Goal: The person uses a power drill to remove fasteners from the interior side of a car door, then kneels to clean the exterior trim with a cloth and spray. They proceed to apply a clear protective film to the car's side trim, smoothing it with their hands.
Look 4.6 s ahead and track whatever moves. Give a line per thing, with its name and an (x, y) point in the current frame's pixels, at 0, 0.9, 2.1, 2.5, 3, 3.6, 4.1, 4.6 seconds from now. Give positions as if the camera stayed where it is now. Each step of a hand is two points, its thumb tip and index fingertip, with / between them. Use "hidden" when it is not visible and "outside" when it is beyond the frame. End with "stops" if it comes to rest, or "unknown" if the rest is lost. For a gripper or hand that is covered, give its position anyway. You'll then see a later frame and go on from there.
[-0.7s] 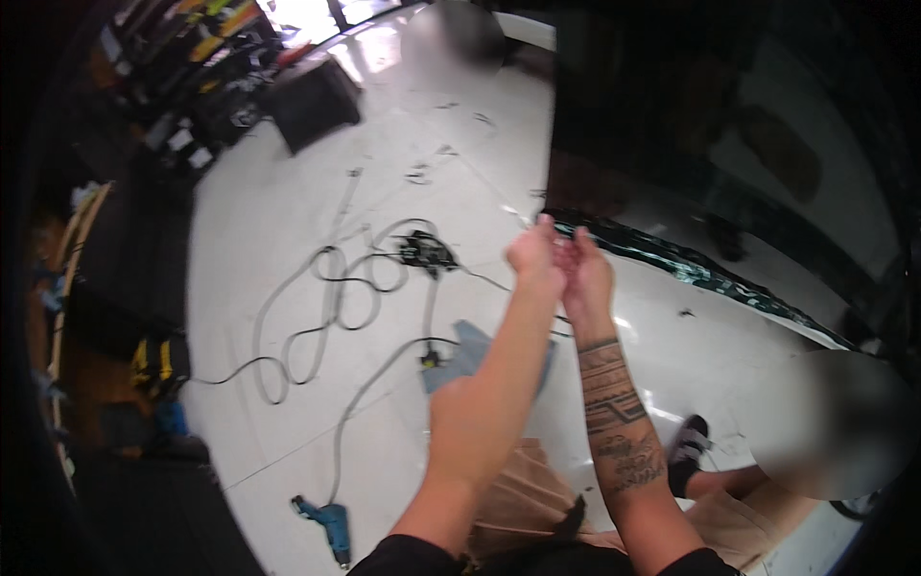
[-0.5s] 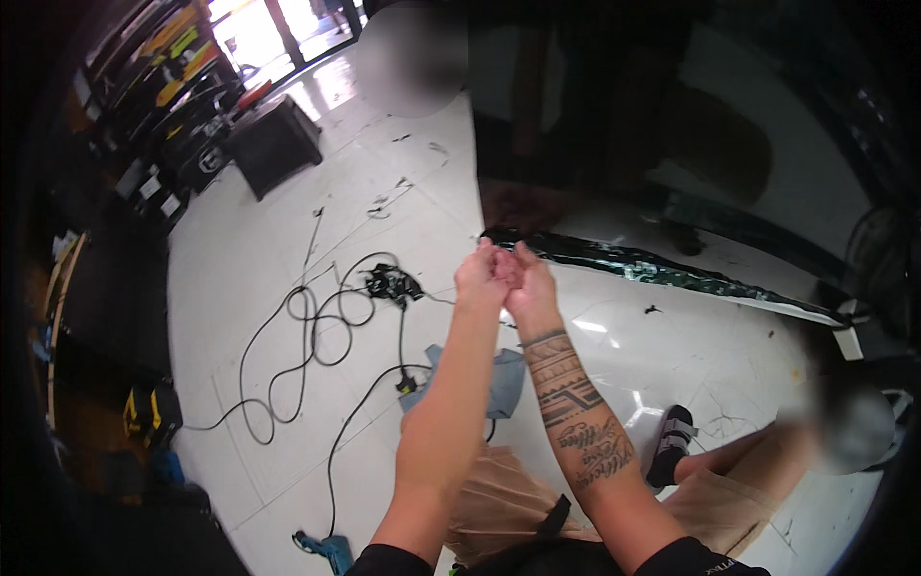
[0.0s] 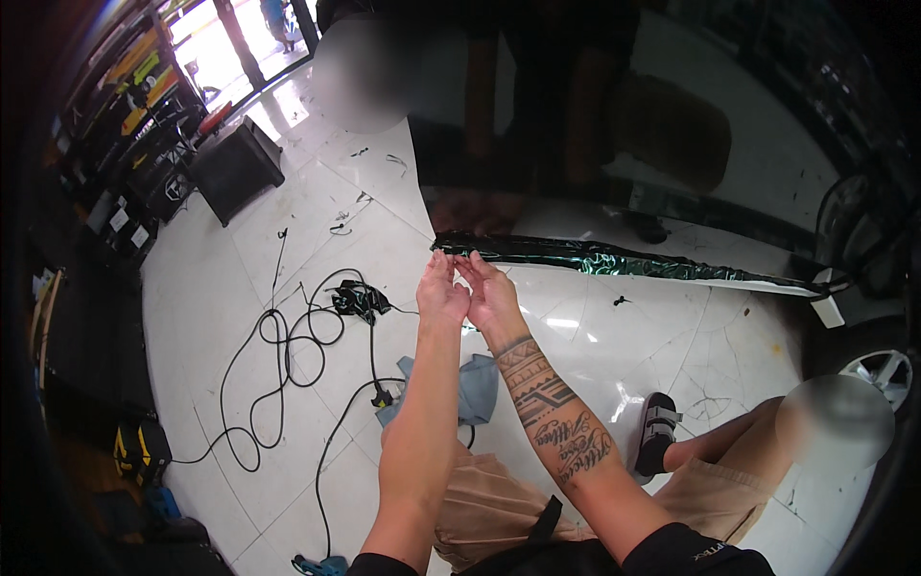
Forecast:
glossy dark green wrap film: (597, 261) (597, 262) (596, 259) (604, 263) (615, 262) (632, 256) (635, 259) (641, 257)
left hand: (437, 249)/(440, 250) (432, 248)/(439, 247) (480, 248)/(488, 248) (481, 259)/(488, 267) (540, 255)/(545, 264) (531, 247)/(534, 255) (510, 248)/(512, 264) (517, 233)/(528, 238)
right hand: (474, 250)/(467, 253) (513, 251)/(504, 258) (536, 252)/(534, 256) (543, 264)/(540, 268) (577, 249)/(561, 261) (570, 249)/(565, 259) (558, 251)/(551, 268) (582, 243)/(571, 270)

